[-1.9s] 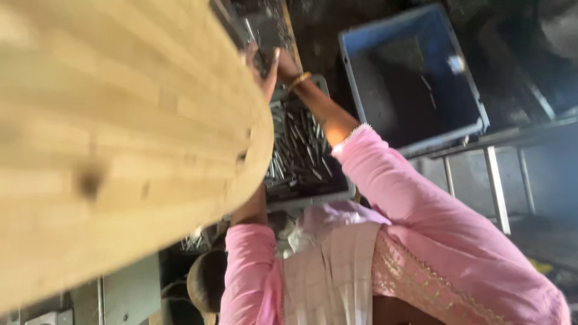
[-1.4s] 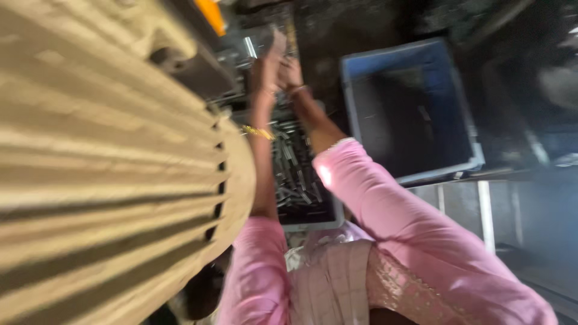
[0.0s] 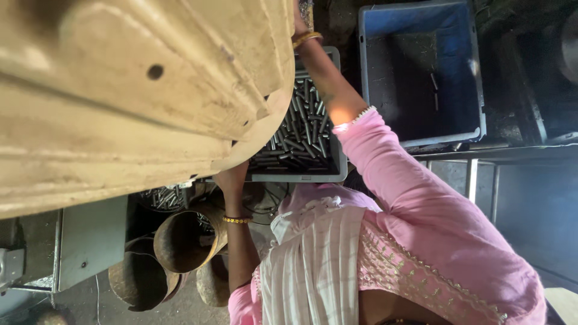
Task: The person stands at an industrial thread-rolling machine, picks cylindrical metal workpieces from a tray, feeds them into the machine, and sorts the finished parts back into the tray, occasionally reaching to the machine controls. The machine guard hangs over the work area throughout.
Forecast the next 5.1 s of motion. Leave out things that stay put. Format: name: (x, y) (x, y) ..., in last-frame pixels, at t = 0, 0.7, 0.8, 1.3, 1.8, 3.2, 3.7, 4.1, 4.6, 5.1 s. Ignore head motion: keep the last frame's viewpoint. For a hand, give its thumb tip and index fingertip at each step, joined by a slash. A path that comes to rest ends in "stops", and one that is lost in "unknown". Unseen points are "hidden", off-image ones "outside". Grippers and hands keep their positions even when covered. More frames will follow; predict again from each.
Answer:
cylindrical steel pin: hidden hidden hidden (406, 146) (298, 104) hidden hidden hidden hidden hidden
left hand: (246, 148)/(234, 147) (250, 145)/(238, 143) (252, 145)/(242, 146) (262, 144)/(254, 145) (263, 140)/(253, 143) (258, 143)/(248, 149) (251, 147)/(244, 148) (247, 154)/(235, 146) (250, 162)/(239, 150) (251, 156)/(239, 147)
right hand: (255, 2)/outside (261, 17)/(257, 4) (281, 19)/(279, 6) (397, 130)/(403, 126) (300, 125)/(291, 107) (255, 38)/(253, 18) (242, 24)/(239, 10) unknown

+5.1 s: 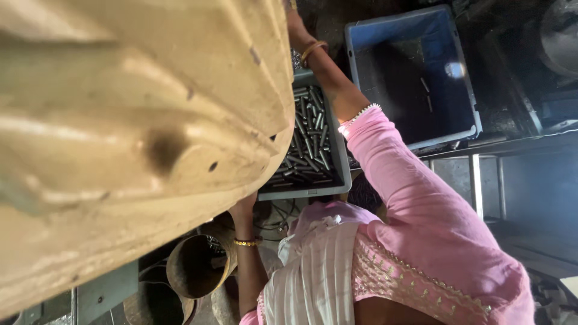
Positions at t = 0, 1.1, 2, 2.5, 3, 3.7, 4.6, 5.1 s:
left hand: (257, 175)/(244, 167) outside (113, 134)/(108, 129) (40, 88)/(32, 82) (227, 192)/(222, 189) (242, 174)/(235, 173) (238, 174)/(231, 173) (236, 175)/(229, 174)
right hand: (255, 11)/outside (216, 79)/(215, 48) (278, 190)/(282, 170) (286, 185)/(290, 169) (283, 186)/(287, 174) (277, 190)/(289, 184) (277, 192)/(289, 189) (275, 194)/(287, 193)

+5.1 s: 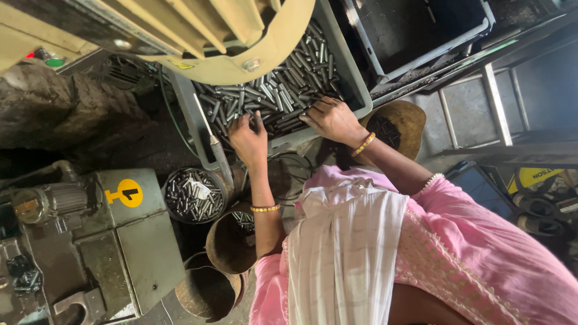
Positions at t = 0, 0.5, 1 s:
left hand: (257, 113)/(250, 115) (251, 127)/(242, 130) (249, 8)/outside
right hand: (303, 120)/(314, 116) (299, 131)/(305, 125) (228, 32)/(226, 27)

